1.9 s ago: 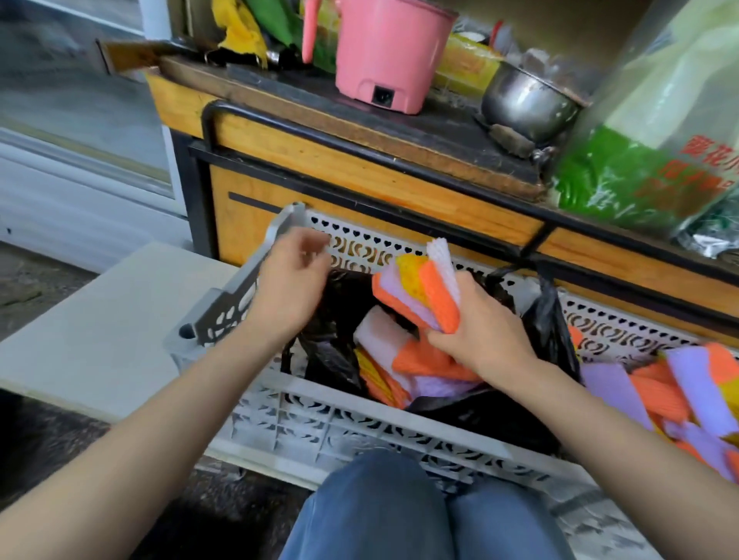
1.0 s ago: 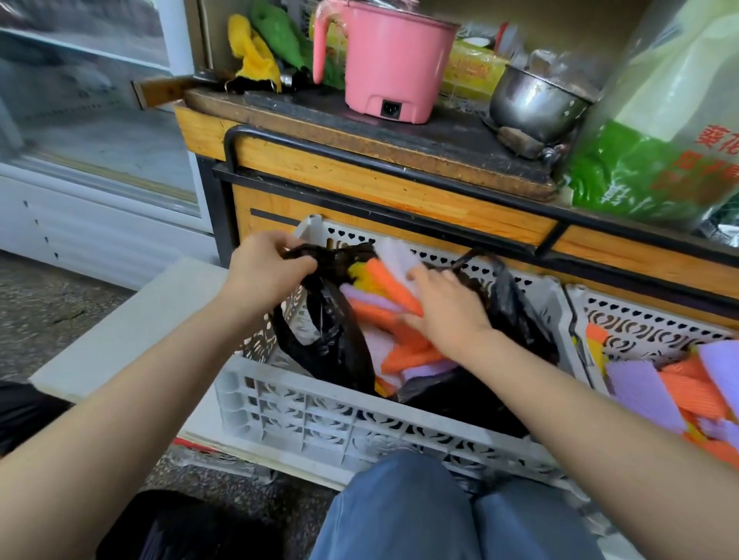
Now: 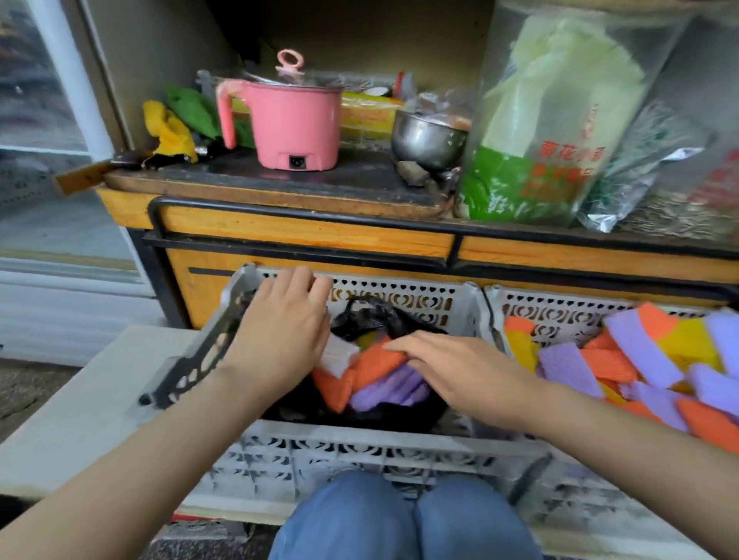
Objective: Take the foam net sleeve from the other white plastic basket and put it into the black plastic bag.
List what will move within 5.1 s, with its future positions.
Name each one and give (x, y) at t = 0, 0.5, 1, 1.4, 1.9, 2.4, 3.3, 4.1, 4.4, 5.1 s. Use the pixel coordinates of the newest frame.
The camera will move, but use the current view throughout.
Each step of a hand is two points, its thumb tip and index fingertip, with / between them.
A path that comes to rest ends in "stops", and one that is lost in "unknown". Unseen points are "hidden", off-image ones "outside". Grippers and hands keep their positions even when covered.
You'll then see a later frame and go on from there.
stack of purple foam sleeves: (641, 346) (641, 346) (641, 346) (625, 353) (645, 335) (621, 322) (545, 307) (574, 321) (559, 320) (562, 327)
purple foam sleeve: hidden (601, 421) (617, 435) (700, 427) (729, 382) (648, 326) (555, 308) hidden hidden hidden
purple foam sleeve: hidden hidden hidden hidden hidden (611, 419) (563, 389) (572, 347) (560, 342) hidden
purple foam sleeve: hidden hidden hidden hidden hidden hidden hidden (620, 378) (605, 402) (575, 320)
left hand: (318, 318)/(317, 297) (559, 358)/(569, 349) (559, 385)/(597, 373) (593, 386)/(598, 370) (668, 320)/(660, 320) (635, 324)/(635, 304) (552, 309)/(541, 289) (587, 332)/(566, 307) (576, 324)/(548, 300) (597, 314)/(543, 299)
right hand: (416, 366)/(379, 345) (607, 400)/(606, 369) (621, 438)/(610, 403) (702, 433)/(718, 426) (727, 384)/(735, 370) (660, 321)/(648, 330) (580, 365)/(589, 339) (620, 336)/(618, 319) (615, 401)/(614, 374) (580, 335)/(581, 320)

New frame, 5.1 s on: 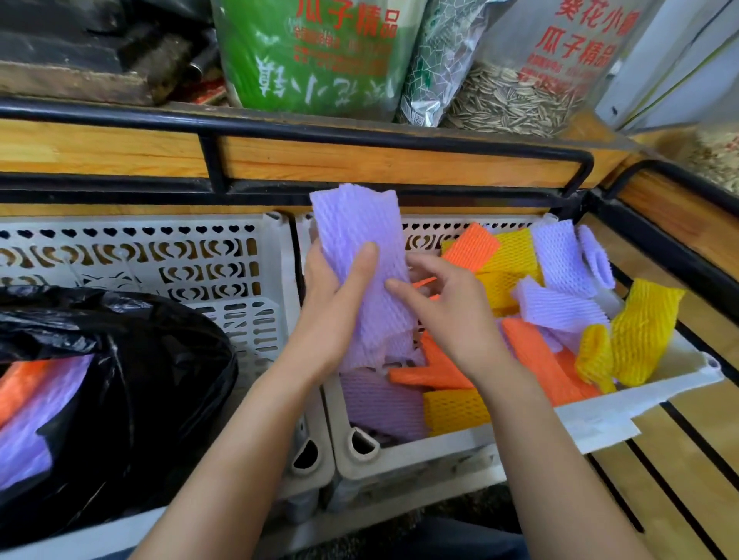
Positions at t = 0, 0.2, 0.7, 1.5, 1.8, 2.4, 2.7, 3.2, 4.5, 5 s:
black plastic bag: (104, 404) (104, 404) (104, 404) (104, 404) (104, 404) (79, 384) (82, 383) (80, 368) (88, 393) (88, 393)
stack of purple foam sleeves: (364, 271) (361, 269) (354, 266) (365, 242) (228, 187) outside outside outside outside outside
orange foam sleeve: (433, 376) (433, 376) (432, 358) (429, 190) (249, 45) outside outside outside outside outside
bunch of orange, purple and yellow foam sleeves: hidden hidden (437, 299) (437, 299) (437, 299) (437, 299) (437, 299) (437, 299) (437, 299) (454, 293)
purple foam sleeve: (562, 308) (562, 308) (562, 308) (562, 308) (562, 308) (562, 308) (562, 308) (562, 308) (562, 308) (535, 307)
left hand: (394, 251)/(342, 233) (385, 274)/(337, 233) (372, 270)/(329, 236) (345, 308)/(331, 243) (78, 396)/(70, 264) outside unknown
right hand: (386, 279)/(385, 259) (405, 291)/(400, 269) (461, 375)/(458, 368) (310, 343)/(385, 265) (159, 304)/(280, 204) outside outside outside (508, 334)/(514, 291) (526, 322)/(544, 276)

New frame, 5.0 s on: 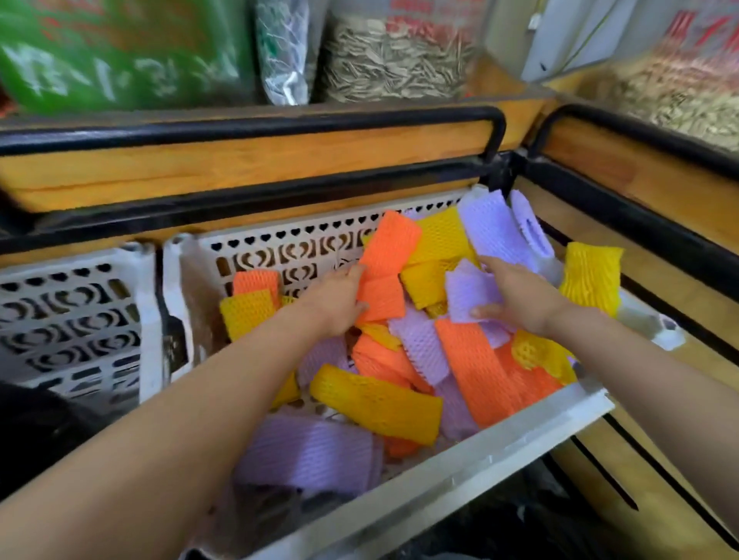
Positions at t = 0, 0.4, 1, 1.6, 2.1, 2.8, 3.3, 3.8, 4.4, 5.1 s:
bunch of orange, purple and yellow foam sleeves: (379, 298) (356, 283) (266, 293) (193, 298) (188, 314) (150, 311) (145, 312) (118, 298) (92, 280) (65, 272)
purple foam sleeve: (476, 294) (481, 255) (223, 309) (25, 326) hidden outside outside outside hidden hidden
yellow foam sleeve: (375, 403) (375, 403) (375, 403) (379, 399) (219, 329) (170, 327) (161, 326) (143, 307) (63, 294) (34, 291)
purple foam sleeve: (308, 453) (308, 453) (308, 453) (308, 453) (308, 453) (315, 457) (308, 459) (219, 254) (87, 253) (57, 247)
purple foam sleeve: hidden hidden hidden hidden hidden hidden hidden (291, 459) (291, 459) (260, 318)
left hand: (369, 301)/(362, 260) (354, 264)/(345, 259) (301, 282)/(288, 259) (218, 298)/(207, 272) (248, 311)/(230, 278) (190, 291)/(159, 268) (179, 286)/(144, 266) (153, 272)/(139, 266) (143, 283)/(128, 247) (125, 274)/(106, 242)
right hand: (468, 314)/(482, 258) (464, 241)/(481, 247) (305, 258)/(313, 248) (348, 378)/(353, 348) (230, 251)/(232, 248) (330, 451)/(327, 397) (322, 466)/(323, 432) (258, 245)/(252, 245) (299, 413)/(296, 385) (289, 306)/(294, 308)

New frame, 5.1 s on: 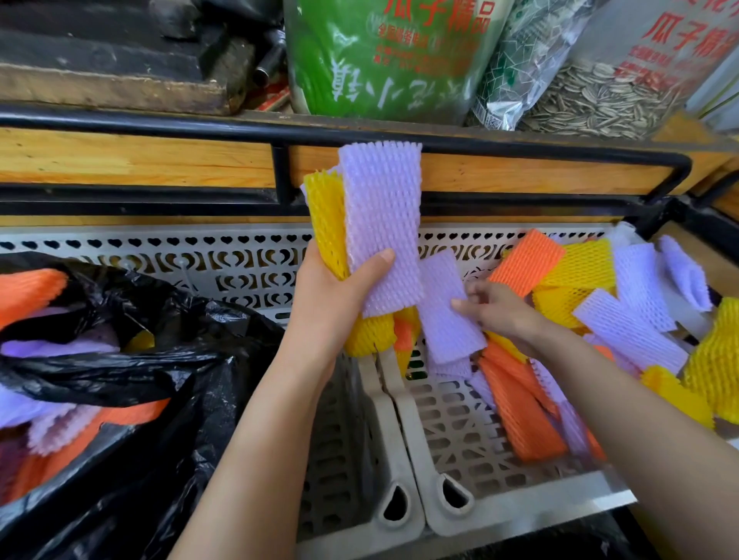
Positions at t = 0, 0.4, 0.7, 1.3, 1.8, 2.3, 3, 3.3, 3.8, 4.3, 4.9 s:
black plastic bag: (127, 404) (127, 404) (127, 404) (127, 404) (127, 404) (127, 404) (124, 397) (110, 397) (175, 367) (143, 376) (315, 384)
bunch of orange, purple and yellow foam sleeves: (364, 245) (362, 242) (362, 247) (359, 246) (369, 246) hidden outside outside (61, 375) (82, 393) outside
yellow foam sleeve: (335, 254) (331, 250) (332, 252) (328, 251) (330, 240) hidden outside outside (215, 328) hidden hidden
purple foam sleeve: (383, 227) (378, 226) (380, 229) (378, 229) (404, 248) hidden hidden hidden hidden hidden hidden
purple foam sleeve: (446, 307) (476, 300) (412, 348) (402, 339) (510, 263) hidden hidden outside hidden hidden hidden
yellow foam sleeve: (413, 341) (413, 341) (417, 320) (428, 267) (445, 185) hidden outside (47, 323) hidden hidden hidden
left hand: (389, 254)/(363, 223) (385, 247)/(356, 218) (385, 251)/(357, 222) (379, 248)/(346, 222) (396, 263)/(339, 226) unknown
right hand: (447, 300)/(448, 303) (478, 291)/(480, 302) (400, 331)/(408, 328) (378, 305)/(371, 316) (469, 253)/(475, 242) outside (68, 301)/(112, 318) (259, 146)/(251, 250) (237, 175)/(243, 229) (312, 185)/(302, 207) (607, 318)/(595, 272)

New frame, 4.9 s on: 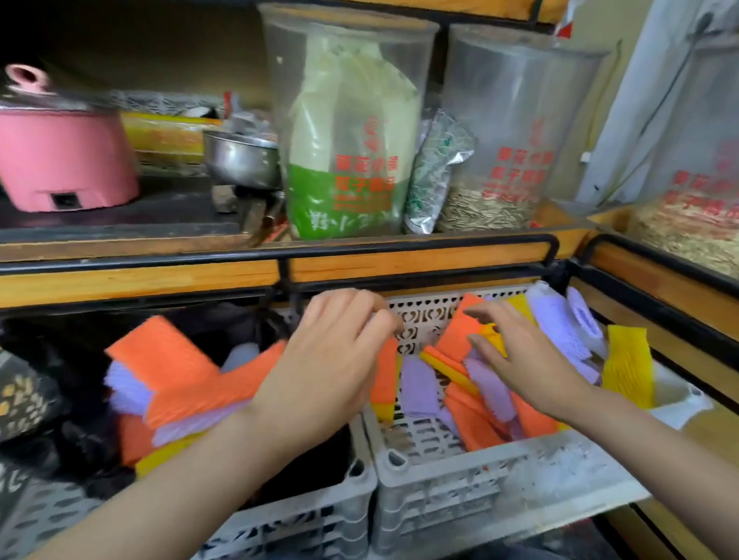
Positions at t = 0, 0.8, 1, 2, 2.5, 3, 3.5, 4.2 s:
orange foam sleeve: (462, 328) (478, 334) (483, 334) (484, 306) (462, 313) (447, 288) (450, 290) (451, 300)
purple foam sleeve: (549, 360) (543, 357) (545, 350) (506, 334) (475, 330) (463, 289) (463, 291) (461, 302)
yellow foam sleeve: (588, 410) (588, 410) (588, 410) (584, 409) (499, 326) (481, 304) (483, 308) (479, 319)
orange and purple foam sleeve pair: (533, 413) (533, 413) (533, 413) (533, 413) (533, 413) (534, 416) (521, 390) (535, 345)
left hand: (374, 345)/(397, 329) (473, 339)/(461, 324) (476, 329)/(469, 327) (498, 330)/(493, 320) (489, 308)/(500, 310) (484, 309)/(462, 290) (485, 313)/(462, 296) (478, 328)/(453, 309)
right hand: (476, 336)/(469, 312) (546, 359)/(555, 341) (549, 343)/(558, 330) (567, 398)/(580, 389) (504, 315)/(510, 323) (530, 415)/(522, 378) (550, 391)/(567, 359) (537, 339)/(551, 340)

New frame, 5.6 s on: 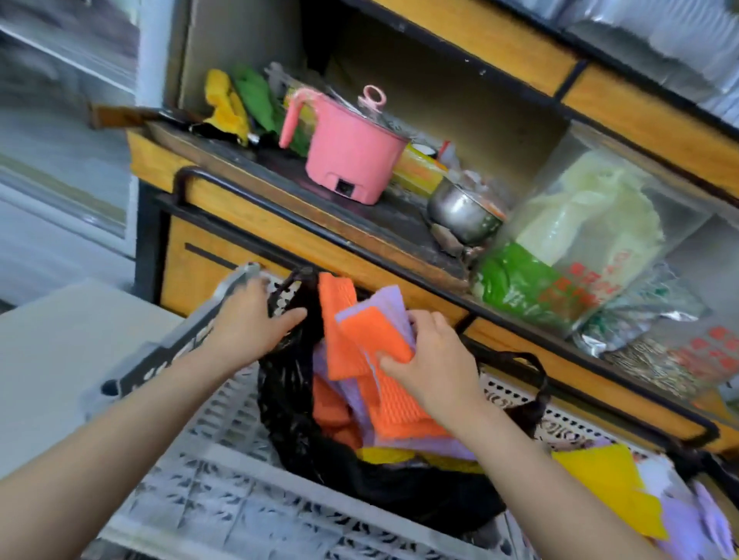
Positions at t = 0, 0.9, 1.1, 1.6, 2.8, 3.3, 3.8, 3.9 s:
black plastic bag: (393, 427) (349, 410) (360, 416) (245, 391) stops
orange foam sleeve: (339, 323) (266, 331) (321, 336) (370, 361) hidden hidden hidden hidden
orange and purple foam sleeve pair: (381, 346) (259, 375) (296, 393) (329, 401) hidden hidden hidden hidden
folded yellow foam sleeve: hidden hidden hidden (606, 509) (559, 494) (562, 424) (551, 409) (546, 405)
yellow foam sleeve: hidden hidden hidden hidden (613, 495) (660, 460) (579, 441) (572, 434)
left hand: (308, 308)/(279, 299) (230, 281)/(223, 301) (281, 330)/(275, 338) (568, 447)/(559, 433) (558, 476)/(551, 469) (576, 424)/(561, 413) (575, 435)/(560, 406) (568, 429)/(555, 400)
right hand: (371, 354)/(396, 321) (263, 404)/(262, 351) (309, 380)/(291, 353) (602, 457)/(600, 449) (616, 495)/(618, 483) (665, 445)/(660, 455) (574, 460)/(572, 446) (554, 499)/(552, 475)

